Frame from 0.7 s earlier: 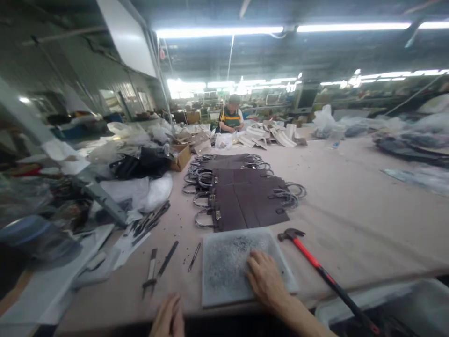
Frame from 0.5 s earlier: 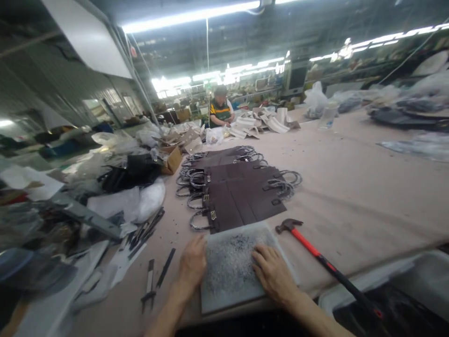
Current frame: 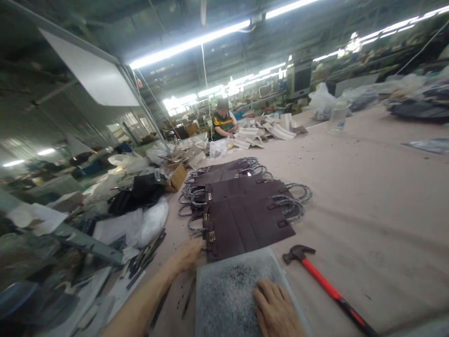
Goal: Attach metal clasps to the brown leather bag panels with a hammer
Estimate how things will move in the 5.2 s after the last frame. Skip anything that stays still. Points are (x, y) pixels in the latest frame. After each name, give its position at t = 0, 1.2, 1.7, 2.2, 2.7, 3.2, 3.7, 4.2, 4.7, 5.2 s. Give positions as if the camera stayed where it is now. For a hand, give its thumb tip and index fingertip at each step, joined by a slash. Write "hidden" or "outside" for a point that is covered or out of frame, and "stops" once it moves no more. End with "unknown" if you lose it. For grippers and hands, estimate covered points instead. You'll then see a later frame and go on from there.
brown leather bag panel with handles: (247, 227) (226, 265) (231, 269) (238, 269) (229, 260) stops
T-shaped two-prong metal punch: (140, 323) (140, 323) (140, 323) (140, 323) (140, 323) (139, 309) (160, 309) (186, 309) outside outside
left hand: (196, 251)/(201, 252) outside unknown
right hand: (262, 304)/(252, 294) (253, 317)/(249, 295) (246, 324)/(244, 312) (247, 329)/(247, 321) (248, 313)/(245, 310) (246, 313)/(245, 307) (247, 316)/(244, 310) (245, 321)/(243, 310) (244, 316)/(242, 308) (244, 316)/(241, 308)

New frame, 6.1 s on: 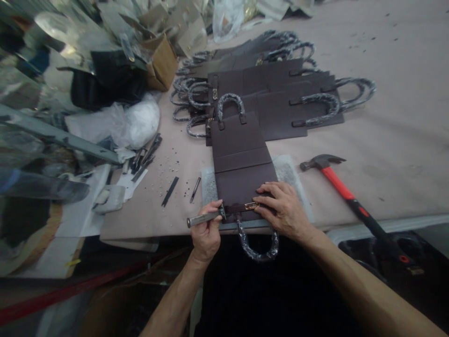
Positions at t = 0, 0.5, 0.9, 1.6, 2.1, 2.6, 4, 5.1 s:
red and black claw hammer: (351, 199) (351, 199) (351, 199) (351, 199) (346, 202) (427, 236) (351, 208) (351, 208)
T-shaped two-prong metal punch: (206, 217) (207, 217) (211, 213) (218, 210) (224, 204) (227, 201) (227, 209) (260, 205)
left hand: (218, 215)/(217, 211) (218, 214)/(219, 210) (222, 211)/(222, 209) (226, 209)/(228, 208) (226, 210)/(230, 207) (227, 211)/(232, 206) (232, 211)/(235, 207) (273, 206)/(274, 202)
right hand: (256, 206)/(253, 200) (257, 206)/(254, 201) (257, 206)/(254, 200) (256, 207)/(253, 200) (340, 200)/(345, 197) (366, 214)/(343, 203) (270, 209)/(265, 198) (290, 215)/(282, 216)

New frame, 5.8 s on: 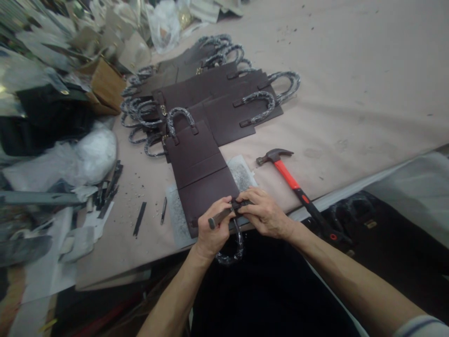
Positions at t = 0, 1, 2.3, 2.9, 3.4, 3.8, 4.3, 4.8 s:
brown leather bag panel with handles: (201, 174) (200, 176) (184, 192) (184, 192) (184, 192) (184, 192) (184, 192) (194, 188)
red and black claw hammer: (298, 190) (298, 190) (295, 197) (323, 200) outside (299, 191) (289, 181) (289, 181)
T-shaped two-prong metal punch: (222, 216) (222, 213) (224, 207) (230, 203) (233, 201) (229, 208) (202, 203) (174, 197)
right hand: (244, 212)/(237, 215) (243, 209)/(238, 208) (287, 195)/(287, 190) (309, 196)/(310, 211) (372, 277)/(356, 257) (303, 190)/(305, 206) unknown

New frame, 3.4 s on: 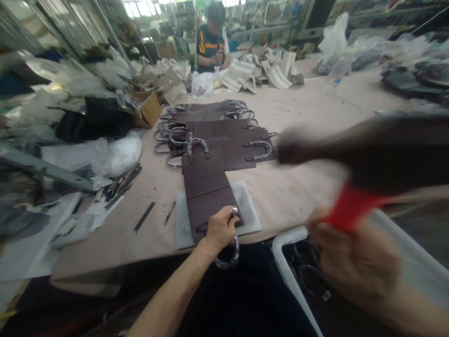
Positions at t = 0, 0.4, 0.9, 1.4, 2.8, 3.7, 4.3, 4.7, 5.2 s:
brown leather bag panel with handles: (208, 190) (208, 190) (208, 190) (216, 190) (197, 192) (203, 196) (204, 195) (197, 197) (200, 195)
red and black claw hammer: (344, 229) (283, 214) (276, 206) stops
T-shaped two-prong metal punch: (234, 212) (230, 217) (211, 208) (191, 198) (149, 228) stops
right hand: (308, 224)/(307, 230) (286, 210)/(286, 223) unknown

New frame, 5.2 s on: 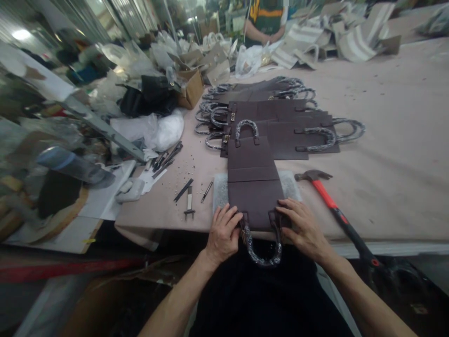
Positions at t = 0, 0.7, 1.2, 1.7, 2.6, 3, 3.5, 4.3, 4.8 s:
flat black metal punch: (183, 190) (183, 190) (189, 186) (185, 187) (213, 190) (249, 205) (254, 206) (264, 214) (263, 212)
left hand: (234, 227)/(243, 215) (201, 191)/(199, 189) (199, 185)/(196, 187) (176, 185)/(171, 184) (214, 196)/(208, 190) (248, 213)/(248, 209) (251, 216)/(250, 210) (255, 220)/(258, 215) (254, 217)/(255, 212)

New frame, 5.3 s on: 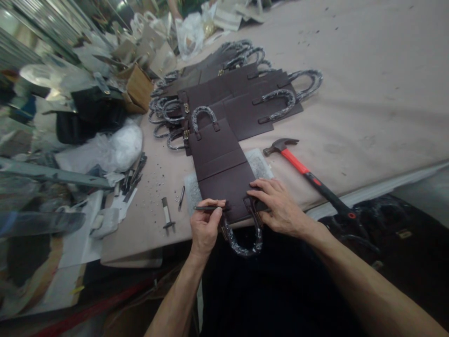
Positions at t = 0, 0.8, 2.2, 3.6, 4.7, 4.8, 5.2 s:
red and black claw hammer: (307, 173) (307, 173) (307, 173) (302, 176) (309, 182) (301, 185) (298, 182)
flat black metal punch: (209, 208) (214, 210) (218, 208) (224, 207) stops
left hand: (220, 207)/(217, 204) (226, 210)/(223, 208) (230, 206)/(225, 205) (232, 206)/(230, 207) (228, 211)/(230, 202) (227, 210)/(230, 205) (227, 208)/(228, 206)
right hand: (263, 210)/(247, 194) (263, 211)/(247, 194) (261, 210)/(248, 194) (290, 173)/(295, 185) (299, 180)/(301, 183) (284, 181)/(282, 169) (250, 209)/(243, 194)

